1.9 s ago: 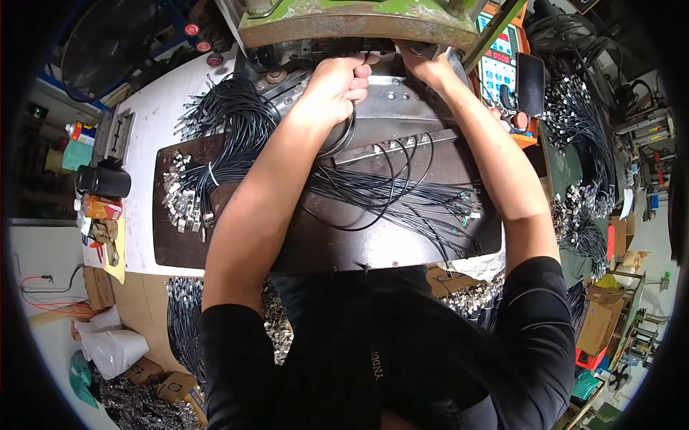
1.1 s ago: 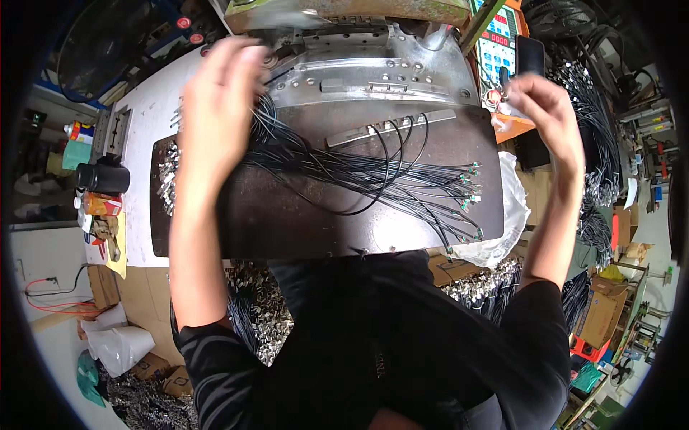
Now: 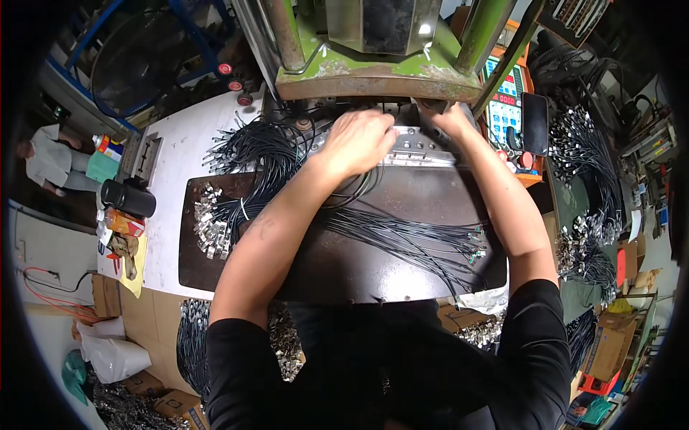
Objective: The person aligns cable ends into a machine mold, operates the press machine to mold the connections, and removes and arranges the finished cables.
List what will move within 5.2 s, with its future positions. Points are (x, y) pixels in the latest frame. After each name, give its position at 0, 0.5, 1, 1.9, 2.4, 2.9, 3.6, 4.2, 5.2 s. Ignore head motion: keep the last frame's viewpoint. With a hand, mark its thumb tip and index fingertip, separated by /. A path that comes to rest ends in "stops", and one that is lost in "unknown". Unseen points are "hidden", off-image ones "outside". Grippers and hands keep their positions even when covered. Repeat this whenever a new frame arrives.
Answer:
small bunch of black cables: (361, 185) (358, 185) (399, 155) stops
small bunch of black cables: hidden hidden hidden hidden hidden hidden hidden (421, 229) (432, 193)
large tied bundle of black cables: (339, 220) (339, 220) (339, 220) (291, 222) (308, 224) (318, 231) (320, 232) (378, 230) (378, 230)
left hand: (393, 134)/(383, 132) (386, 128)/(372, 93) (273, 288)/(282, 260) (235, 322)/(227, 313) (275, 288)/(272, 290) (293, 228)/(288, 217) (184, 157)/(188, 163) (414, 225)/(419, 210) (424, 201)/(419, 208)
right hand: (414, 97)/(414, 89) (415, 124)/(408, 107) (464, 292)/(464, 277) (364, 327)/(356, 290) (398, 265)/(409, 238) (390, 249)/(407, 257) (422, 240)/(435, 247) (446, 212)/(450, 212) (456, 213)/(460, 204)

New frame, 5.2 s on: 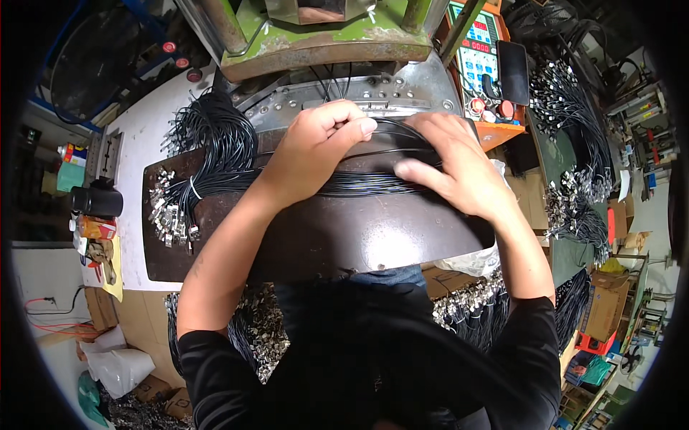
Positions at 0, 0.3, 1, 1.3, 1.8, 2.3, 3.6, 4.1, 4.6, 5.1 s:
slotted metal jig bar: (371, 106) (371, 106) (380, 116) (364, 147) (367, 144) (367, 144) (367, 144) (367, 144) (361, 147) (354, 138)
small bunch of black cables: (377, 125) (365, 146) (350, 148) (325, 141) (336, 164) (354, 182) (368, 190) (365, 187) (362, 195) (354, 193)
left hand: (366, 136)/(361, 147) (383, 128)/(390, 128) (370, 134)/(380, 138) (360, 122)/(366, 129) (356, 133)/(358, 134) (360, 140)/(364, 137) (338, 146)/(351, 143) (340, 139)/(348, 137) (328, 152)/(340, 150) (273, 88)/(274, 68)
right hand: (418, 151)/(422, 140) (395, 138)/(394, 130) (407, 115)/(399, 91) (395, 139)/(386, 123) (406, 138)/(395, 129) (395, 138)/(386, 133) (413, 131)/(403, 126) (404, 131)/(399, 128) (394, 150)/(383, 132) (398, 77)/(385, 59)

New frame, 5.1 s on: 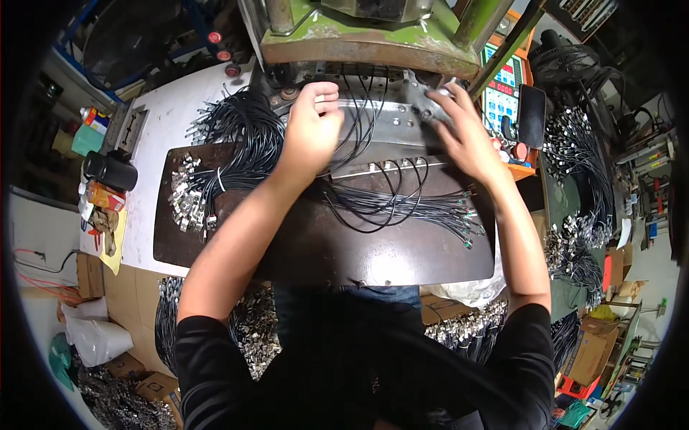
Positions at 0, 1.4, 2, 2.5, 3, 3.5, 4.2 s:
slotted metal jig bar: (379, 167) (379, 167) (401, 158) hidden hidden hidden hidden
small bunch of black cables: (357, 134) (203, 113) hidden hidden hidden hidden hidden
small bunch of black cables: (377, 213) (377, 213) (386, 209) (354, 151) (341, 133) (387, 115) (387, 115)
left hand: (334, 108)/(338, 90) (229, 112)/(221, 100) (398, 166)/(404, 143) (378, 104)/(370, 100) (365, 79)/(351, 49) (249, 253)/(261, 209) (343, 202)/(359, 179)
right hand: (438, 119)/(431, 102) (515, 167)/(511, 156) (439, 173)/(437, 164) (407, 67)/(405, 63) (388, 82)/(383, 58) (472, 271)/(466, 261) (444, 285)/(450, 271)

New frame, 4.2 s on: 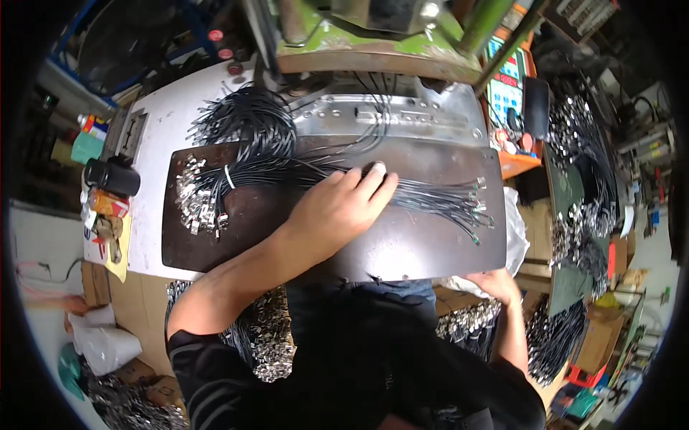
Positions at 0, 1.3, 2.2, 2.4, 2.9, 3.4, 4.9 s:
small bunch of black cables: hidden (405, 159) (386, 171) (410, 192) (402, 190) (413, 190) (414, 199)
left hand: (374, 201)/(390, 178) (458, 156)/(466, 149) (432, 150)/(436, 149) (436, 153)/(445, 146) (429, 149)/(431, 149) (420, 151)/(432, 149) (418, 149)/(428, 145)
right hand: (464, 279)/(469, 264) (430, 181)/(418, 177) (448, 156)/(439, 133) (443, 165)/(432, 145) (452, 169)/(447, 156) (459, 158)/(453, 148) (467, 153)/(453, 136)

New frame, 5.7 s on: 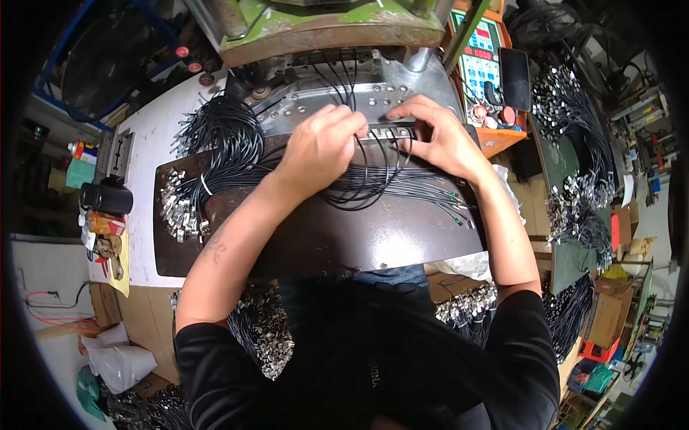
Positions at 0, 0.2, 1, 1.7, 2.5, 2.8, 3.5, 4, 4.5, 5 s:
slotted metal jig bar: (377, 134) (357, 133) (360, 123) (360, 123) (371, 135) (363, 132) hidden hidden hidden hidden
small bunch of black cables: (346, 89) (346, 89) (318, 100) (359, 148) hidden hidden hidden hidden hidden hidden
small bunch of black cables: (368, 191) (359, 188) (361, 191) (361, 191) (361, 191) (353, 182) (317, 130) (320, 123) (331, 116) (331, 116)
left hand: (344, 132)/(357, 129) (330, 125)/(343, 114) (336, 70)/(349, 78) (368, 168)/(378, 173) (294, 122)/(295, 106) (384, 159)/(378, 144) (329, 72)/(318, 74) (313, 74)/(304, 58) (232, 255)/(229, 216) (299, 214)/(308, 183)
right hand: (406, 144)/(391, 122) (415, 126)/(400, 107) (376, 49)/(375, 44) (398, 127)/(377, 125) (422, 140)/(416, 123) (405, 138)/(405, 130) (355, 39)/(352, 29) (368, 71)/(353, 48) (442, 251)/(442, 245) (435, 256)/(440, 237)

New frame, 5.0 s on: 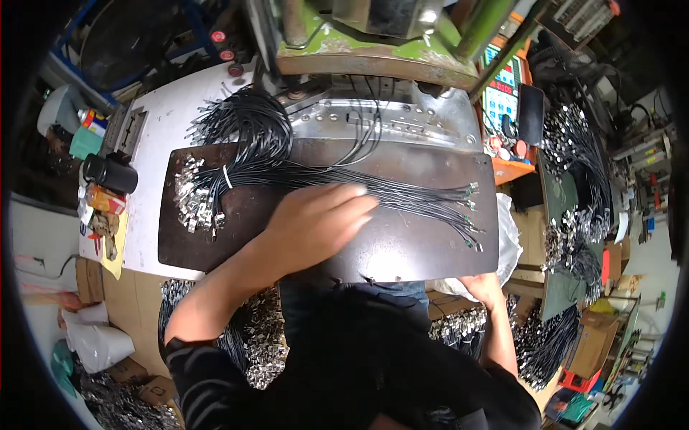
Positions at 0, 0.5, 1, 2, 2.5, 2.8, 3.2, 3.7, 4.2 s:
slotted metal jig bar: (398, 125) (398, 125) (398, 125) (409, 149) (412, 154) stops
small bunch of black cables: hidden (447, 181) (443, 187) (386, 175) (406, 181) (399, 186) (411, 189) (421, 187) (419, 192)
left hand: (359, 225)/(374, 198) (443, 188)/(437, 188) (441, 181)/(441, 192) (421, 162)/(420, 166) (428, 151)/(430, 145) (409, 152)/(416, 146) (415, 155)/(421, 153) stops
right hand: (454, 273)/(459, 256) (528, 217)/(529, 204) (468, 178)/(467, 163) (443, 159)/(439, 138) (438, 165)/(431, 155) (449, 164)/(445, 156) (447, 161)/(445, 154) (454, 159)/(449, 152) (461, 158)/(456, 151)

